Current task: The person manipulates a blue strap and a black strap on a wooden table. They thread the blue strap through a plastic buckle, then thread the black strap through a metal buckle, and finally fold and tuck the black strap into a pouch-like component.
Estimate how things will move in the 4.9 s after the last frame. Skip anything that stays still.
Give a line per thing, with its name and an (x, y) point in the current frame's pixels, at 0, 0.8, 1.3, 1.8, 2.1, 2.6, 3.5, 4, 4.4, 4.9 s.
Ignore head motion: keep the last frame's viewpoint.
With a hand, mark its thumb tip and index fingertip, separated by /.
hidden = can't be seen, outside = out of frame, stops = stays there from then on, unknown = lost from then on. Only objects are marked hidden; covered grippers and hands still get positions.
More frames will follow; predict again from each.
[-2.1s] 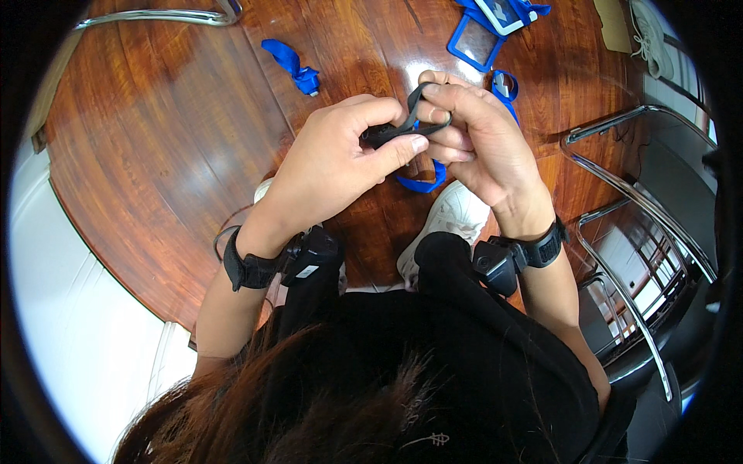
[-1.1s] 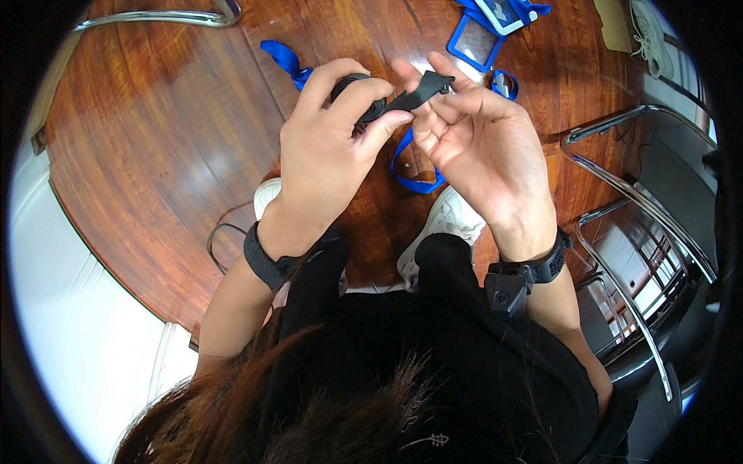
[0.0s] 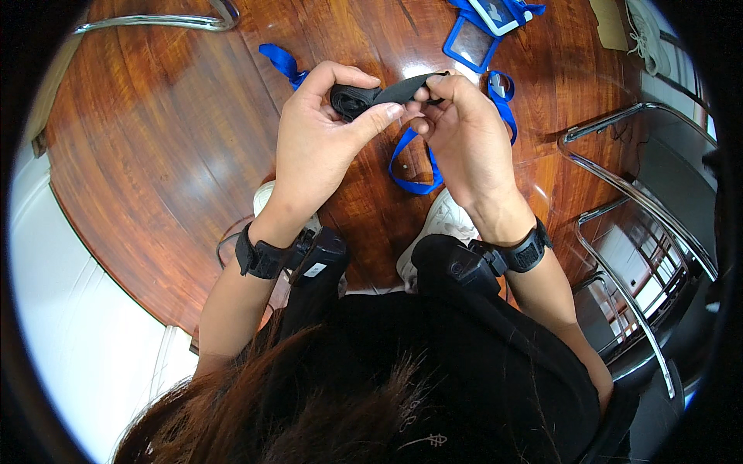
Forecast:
black lanyard strap: (374, 96) (371, 95) (375, 97) (381, 94) (388, 87) (378, 89) (376, 97) (378, 87) stops
left hand: (395, 111)/(372, 86) (387, 110)/(374, 65) (373, 105)/(366, 71) (380, 99)/(363, 78) (378, 88)/(373, 80) (380, 92)/(366, 72) (383, 106)/(370, 76) (352, 80)/(366, 79) (333, 79)/(346, 79) (310, 94)/(327, 98)
right hand: (436, 78)/(427, 86) (417, 91)/(401, 100) (410, 91)/(406, 101) (445, 74)/(430, 70) (444, 86)/(434, 53) (402, 93)/(411, 45) (384, 115)/(395, 67) (386, 105)/(420, 76) (402, 94)/(424, 72) (417, 84)/(419, 69)

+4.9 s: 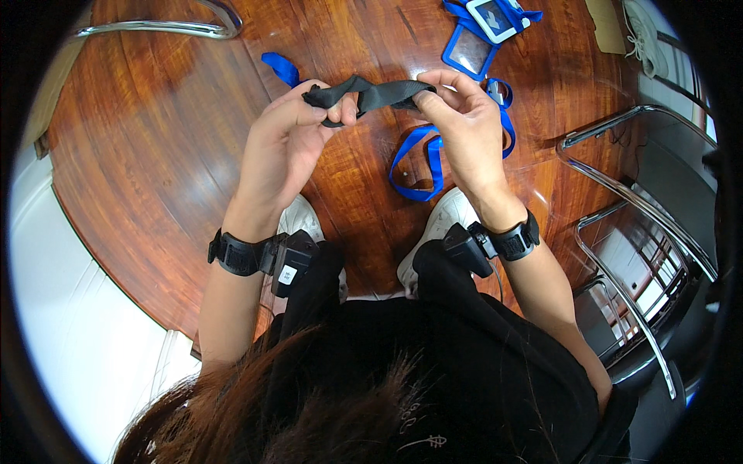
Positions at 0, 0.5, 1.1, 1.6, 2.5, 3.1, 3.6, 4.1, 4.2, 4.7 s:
black lanyard strap: (377, 95) (389, 108) (396, 87) (384, 112) (391, 114) (402, 137) (394, 102) (346, 84) (340, 81) (345, 91)
left hand: (311, 104)/(328, 108) (332, 111)/(350, 149) (325, 86)/(331, 84) (388, 128)/(390, 103) (373, 138)/(371, 99) (397, 107)/(402, 104) (396, 109)/(400, 107) (334, 72)/(369, 82) (330, 70)/(363, 80) (321, 73)/(353, 80)
right hand: (416, 93)/(418, 78) (424, 93)/(422, 79) (430, 88)/(430, 72) (404, 118)/(396, 97) (419, 107)/(401, 93) (403, 114)/(387, 101) (411, 99)/(403, 82) (356, 139)/(365, 127) (345, 151)/(352, 143) (423, 95)/(402, 95)

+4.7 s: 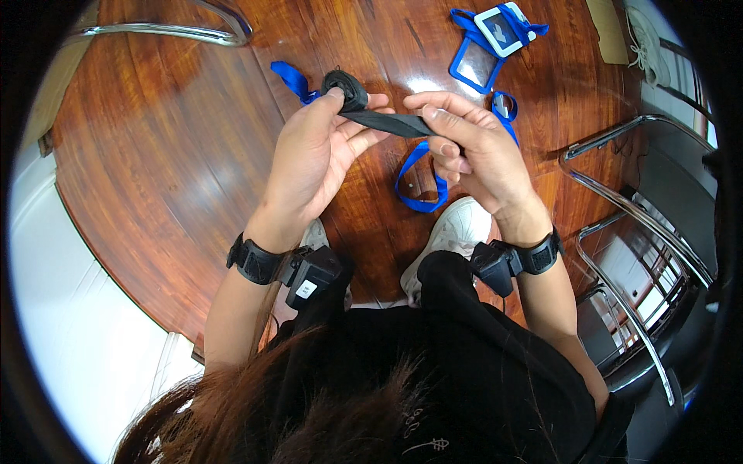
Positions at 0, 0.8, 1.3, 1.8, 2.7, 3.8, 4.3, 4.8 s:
black lanyard strap: (355, 104) (342, 105) (344, 106) (338, 104) (333, 107) stops
left hand: (331, 86)/(363, 93) (311, 87)/(336, 86) (312, 88)/(337, 92) (312, 91)/(334, 89) (309, 86)/(330, 88) (305, 94)/(324, 95) stops
right hand: (431, 111)/(410, 110) (434, 107)/(422, 91) (452, 95)/(434, 85) (425, 115)/(428, 93) (447, 137)/(422, 104) (410, 133)/(401, 99) (418, 120)/(419, 89) (433, 96)/(421, 90)

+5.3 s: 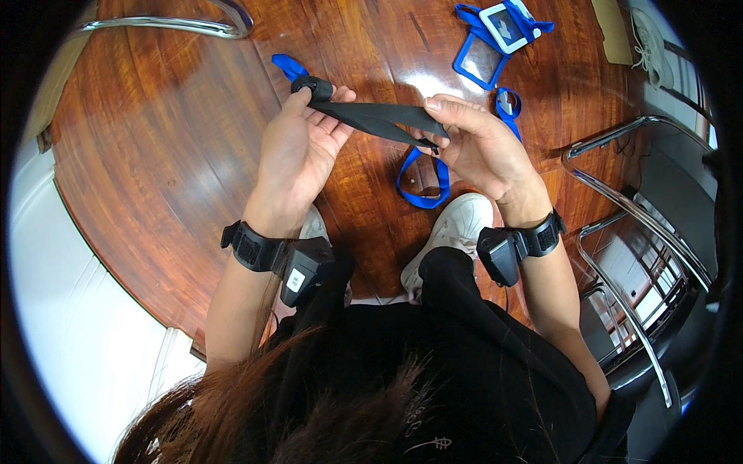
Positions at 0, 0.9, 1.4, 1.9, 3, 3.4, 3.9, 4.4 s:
black lanyard strap: (331, 104) (301, 100) (300, 101) (300, 102) (309, 97) (298, 92) (286, 91) (291, 91)
left hand: (306, 87)/(323, 85) (272, 80)/(297, 74) (270, 82)/(292, 75) (271, 85)/(293, 79) (302, 72)/(330, 71) (290, 67)/(317, 64) (278, 70)/(294, 74) (283, 70)/(306, 69)
right hand: (432, 101)/(426, 116) (381, 158)/(382, 161) (392, 136)/(377, 134) (397, 130)/(387, 136) (351, 163)/(342, 165) (359, 173)/(351, 168) (350, 176)/(348, 178) (354, 178)/(351, 186)

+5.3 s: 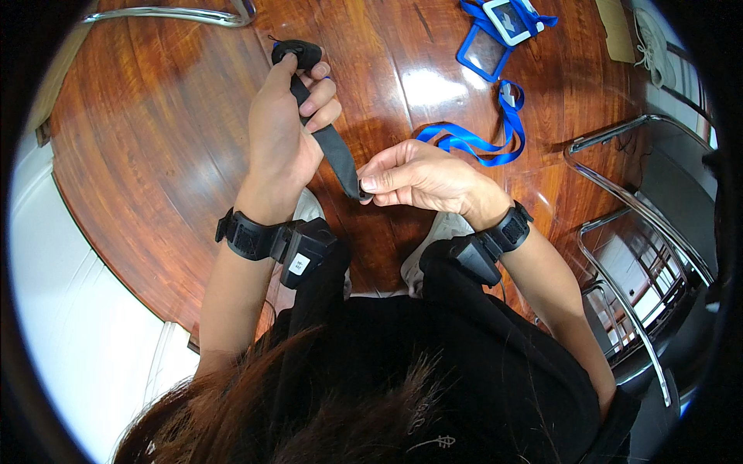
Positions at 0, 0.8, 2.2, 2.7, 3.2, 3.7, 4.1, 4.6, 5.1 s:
black lanyard strap: (298, 81) (332, 74) (370, 83) (371, 92) (357, 87) (365, 92) (367, 96) (388, 131) (398, 104)
left hand: (293, 57)/(315, 60) (324, 63)/(356, 62) (354, 74)/(392, 84) (356, 84)/(389, 95) (335, 77)/(358, 85) (352, 84)/(376, 90) (362, 86)/(379, 96) (379, 122)/(395, 140) (398, 129)/(403, 79)
right hand: (368, 179)/(356, 182) (365, 186)/(367, 173) (470, 76)/(459, 82) (460, 80)/(448, 81) (467, 73)/(455, 66) (379, 120)/(390, 90) (397, 117)/(396, 106) (394, 149)/(387, 93) (397, 123)/(405, 97)

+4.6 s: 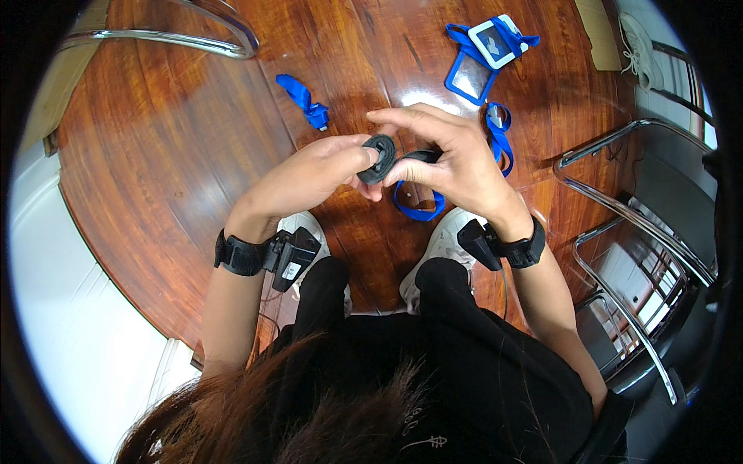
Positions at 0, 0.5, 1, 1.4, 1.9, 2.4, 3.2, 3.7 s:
black lanyard strap: (381, 159) (389, 133) (379, 133) (383, 134) (379, 127) stops
left hand: (372, 151)/(388, 166) (389, 157)/(392, 110) (360, 145)/(364, 117) (361, 141)/(365, 116) (371, 141)/(370, 112) (383, 142)/(362, 96) (378, 140)/(370, 98) (352, 150)/(369, 110)
right hand: (386, 175)/(378, 124) (389, 150)/(396, 126) (428, 151)/(418, 122) (446, 140)/(431, 110) (459, 98)/(430, 90) (415, 130)/(413, 108) (416, 147)/(416, 132) (404, 163)/(398, 150)

